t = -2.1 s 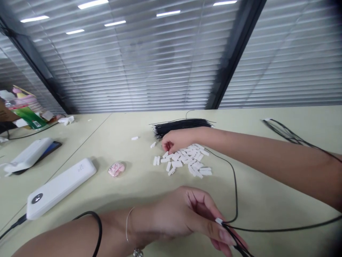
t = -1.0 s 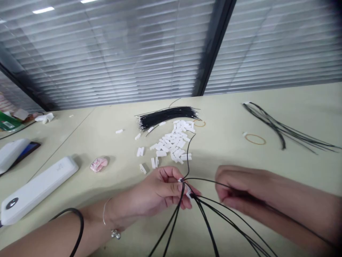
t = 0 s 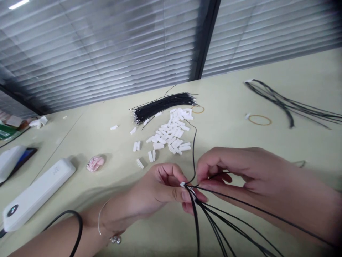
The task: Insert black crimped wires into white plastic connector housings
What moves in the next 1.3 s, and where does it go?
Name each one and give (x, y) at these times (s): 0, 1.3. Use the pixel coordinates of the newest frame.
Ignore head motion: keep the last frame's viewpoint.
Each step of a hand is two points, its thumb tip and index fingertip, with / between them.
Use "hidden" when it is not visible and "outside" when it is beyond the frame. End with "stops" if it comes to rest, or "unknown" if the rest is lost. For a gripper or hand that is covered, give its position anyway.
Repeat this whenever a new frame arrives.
right hand: (195, 179)/(203, 189) (201, 178)/(216, 191)

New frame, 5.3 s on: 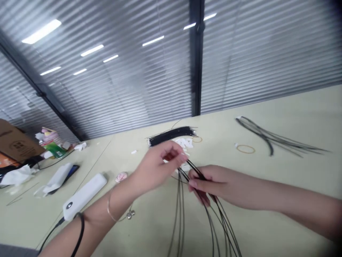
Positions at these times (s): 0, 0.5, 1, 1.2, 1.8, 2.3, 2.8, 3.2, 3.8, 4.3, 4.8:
white connector with black wire harness: (206, 196) hidden (290, 174) (269, 128) (265, 133) (243, 140) stops
white plastic connector housing: hidden hidden hidden hidden hidden hidden (182, 165) (164, 163) (160, 161) (166, 166) (149, 146)
black crimped wire: hidden hidden hidden hidden hidden hidden hidden hidden hidden (174, 126) (190, 138)
black crimped wire: hidden hidden hidden hidden hidden hidden hidden hidden hidden (174, 126) (187, 137)
left hand: (191, 159)/(183, 161) (280, 158)/(260, 163) (182, 125)/(176, 131) (182, 151)/(180, 154) (166, 167)/(174, 166) (152, 153)/(153, 161) (176, 181)/(178, 175) (165, 164)/(165, 162) (162, 162)/(163, 160) (167, 167)/(170, 165) (152, 145)/(151, 143)
right hand: (181, 185)/(193, 197) (273, 211)/(233, 147) (263, 177)/(264, 192) (251, 131)/(256, 142) (248, 131)/(253, 131) (188, 171)/(186, 165) (180, 166)/(183, 164) (161, 166)/(166, 164) (154, 141)/(155, 139) (154, 127)/(155, 126) unknown

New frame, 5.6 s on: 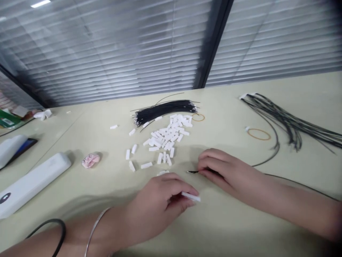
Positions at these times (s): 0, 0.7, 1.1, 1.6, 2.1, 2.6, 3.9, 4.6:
white plastic connector housing: (191, 196) (188, 193) (189, 191) (190, 190) (182, 179) (188, 183) (190, 195) (193, 206)
black crimped wire: (267, 175) (271, 184) (274, 191) (276, 191) (277, 191) (278, 191) (235, 191) (236, 205)
left hand: (192, 198)/(201, 199) (190, 193)/(196, 192) (191, 194)/(194, 194) (197, 200)/(196, 183) (199, 190)/(181, 178) (195, 182)/(194, 168) (199, 203)/(204, 201) (192, 208)/(191, 211)

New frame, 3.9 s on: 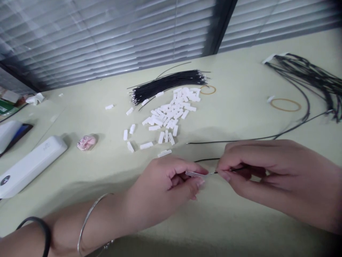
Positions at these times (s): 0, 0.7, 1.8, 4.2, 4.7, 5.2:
white plastic connector housing: (194, 175) (197, 186) (200, 187) (196, 186) stops
black crimped wire: (251, 169) (250, 185) (252, 190) (279, 225) (279, 225) (278, 235)
left hand: (205, 183)/(211, 181) (196, 187)/(195, 191) (193, 184)/(195, 196) (203, 192)/(201, 196) (205, 194)/(203, 197) (200, 190)/(203, 194)
right hand: (218, 170)/(223, 182) (224, 179)/(227, 191) (212, 185)/(221, 199) unknown

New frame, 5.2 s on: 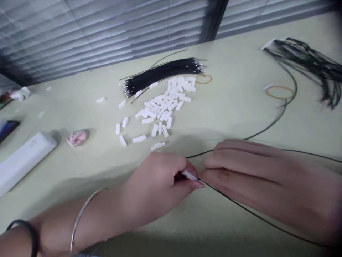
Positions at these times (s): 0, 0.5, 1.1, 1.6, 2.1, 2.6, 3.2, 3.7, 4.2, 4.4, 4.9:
white plastic connector housing: (190, 176) (196, 197) (192, 187) (191, 185) (191, 184) (191, 183) (191, 185) (192, 181) (194, 179) (192, 178) (191, 177)
black crimped wire: (267, 221) (259, 234) (275, 222) (232, 199) (268, 213) (222, 192) (213, 192) (232, 197) (256, 203) (248, 200) (217, 189)
black crimped wire: hidden (237, 178) (238, 184) (248, 181) (229, 187) (250, 184) (211, 188) (238, 190) (271, 192) (271, 190) (224, 188)
black crimped wire: (251, 136) (254, 136) (264, 133) (259, 141) (268, 137) (258, 141) (253, 146) (252, 153) (265, 144) (268, 137) (262, 146)
left hand: (193, 181)/(196, 185) (203, 202)/(200, 201) (201, 197)/(200, 197) (201, 197)/(198, 193) (201, 195)/(199, 192) (200, 194)/(197, 193) (198, 190)/(194, 191) (198, 187)/(194, 188) (210, 194)/(199, 191) (211, 197)/(197, 189) (208, 198)/(199, 191)

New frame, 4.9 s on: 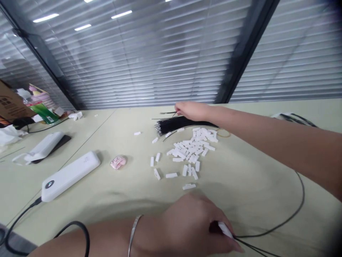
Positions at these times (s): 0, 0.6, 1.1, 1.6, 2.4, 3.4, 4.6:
white plastic connector housing: (225, 229) (224, 233) (227, 237) (225, 238) (225, 233) (227, 234) (227, 235)
black crimped wire: (256, 251) outside outside outside outside outside outside
black crimped wire: (265, 251) outside outside outside outside outside (252, 247)
black crimped wire: (296, 213) (303, 217) (287, 235) (291, 232) (278, 237) (285, 233) (282, 247)
small bunch of black wires: (190, 114) (289, 175) (285, 183) (297, 187) (283, 186) stops
black crimped wire: hidden hidden hidden hidden (288, 211) (274, 226) (281, 238)
left hand: outside/(236, 249) outside/(236, 252) outside/(238, 256) (236, 254)/(233, 249) (243, 253)/(239, 247) (238, 249)/(238, 248) (240, 252)/(234, 246)
right hand: (174, 117)/(177, 114) (239, 174)/(246, 184) (232, 204)/(238, 213) (241, 202)/(247, 215) (259, 210)/(251, 219) (240, 215)/(244, 230) (243, 228)/(254, 250)

